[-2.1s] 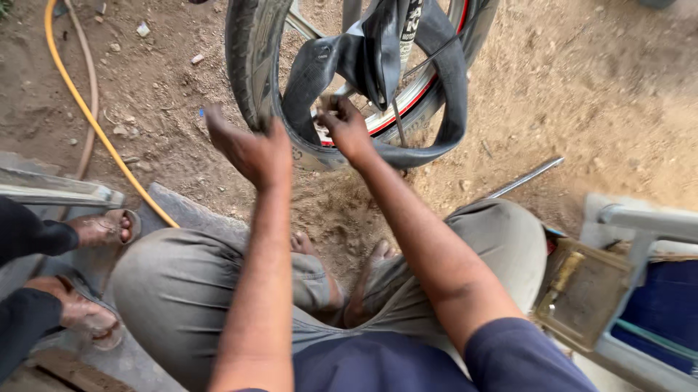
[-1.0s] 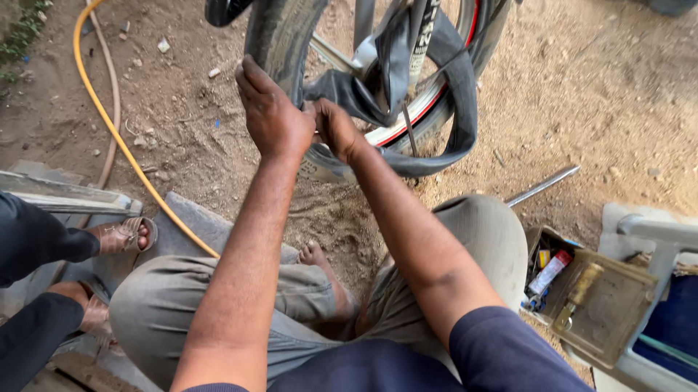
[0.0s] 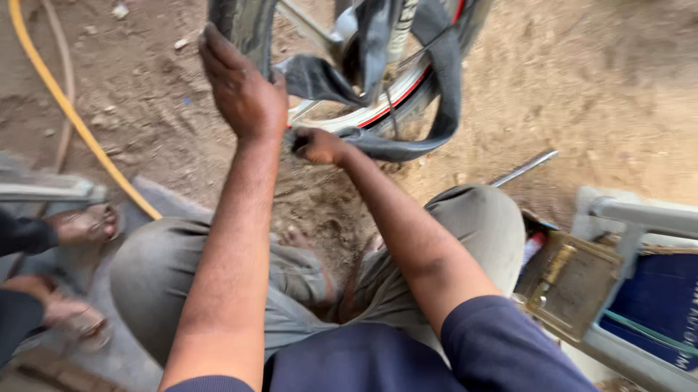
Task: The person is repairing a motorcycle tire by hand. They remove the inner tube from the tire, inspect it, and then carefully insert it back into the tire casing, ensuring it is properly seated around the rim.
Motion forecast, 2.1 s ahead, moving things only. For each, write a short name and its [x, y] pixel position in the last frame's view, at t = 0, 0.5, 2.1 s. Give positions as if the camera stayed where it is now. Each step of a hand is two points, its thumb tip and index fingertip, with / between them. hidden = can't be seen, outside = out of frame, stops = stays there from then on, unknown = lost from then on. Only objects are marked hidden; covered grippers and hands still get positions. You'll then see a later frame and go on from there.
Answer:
black rubber inner tube: [369, 78] [375, 83] [396, 96]
motorcycle tire on red-striped rim: [253, 60] [261, 85] [269, 118]
left hand: [279, 63]/[204, 24] [264, 64]/[194, 46] [422, 114]/[419, 112]
right hand: [299, 155]/[291, 142] [407, 131]/[404, 121] unknown

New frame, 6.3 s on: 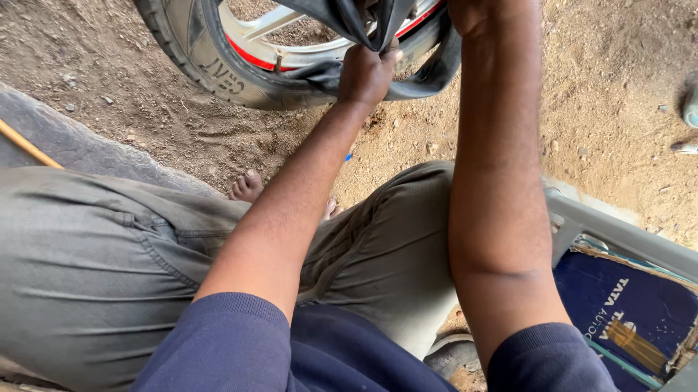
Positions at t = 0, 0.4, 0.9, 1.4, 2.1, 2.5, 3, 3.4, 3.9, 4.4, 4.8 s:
black rubber inner tube: [376, 33] [371, 26] [373, 29] [370, 24] [362, 24] [386, 18] [393, 18] [390, 18] [386, 21] [376, 2] [370, 4]
motorcycle tire on red-striped rim: [202, 54] [202, 54] [197, 10] [176, 29] [139, 38] [162, 29] [155, 29] [158, 15] [155, 15] [172, 14] [212, 11]
left hand: [396, 48]/[396, 52] [343, 116]/[335, 114] [366, 117]/[370, 82] [363, 113]/[368, 87] [374, 114]/[359, 78] [369, 103]/[375, 101] [354, 120]/[359, 82] [354, 114]/[356, 80] [357, 119]/[348, 98] [333, 115]/[325, 112] [279, 100]/[243, 109]
right hand: outside [477, 8]/[498, 14] outside [422, 70]/[420, 68] [324, 53]/[331, 45] [325, 84]/[334, 82] [416, 88]/[400, 71] [407, 60]/[393, 51] [379, 66]/[380, 47] [341, 92]/[336, 86] [300, 98]/[296, 89]

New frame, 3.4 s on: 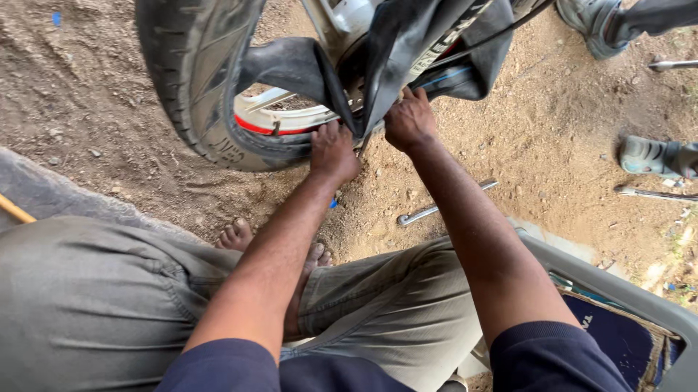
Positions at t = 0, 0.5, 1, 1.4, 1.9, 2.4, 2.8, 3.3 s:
black rubber inner tube: [376, 82] [372, 84] [365, 70] [359, 71] [341, 69] [336, 77] [346, 80] [340, 72]
motorcycle tire on red-striped rim: [202, 98] [195, 95] [219, 100] [245, 93] [236, 66] [213, 79] [207, 85] [209, 84]
left hand: [346, 163]/[347, 133] [348, 167]/[339, 147] [327, 165]/[318, 161] [280, 154]/[244, 161] [270, 104]/[237, 152] [271, 124]/[252, 136] [279, 134]/[258, 127] [281, 113]/[280, 146]
right hand: [392, 116]/[379, 108] [366, 121]/[367, 104] [335, 144]/[329, 138] [296, 150]/[291, 141] [285, 130]/[287, 134] [302, 136]/[300, 132] [297, 127]/[307, 126] [297, 127]/[307, 124]

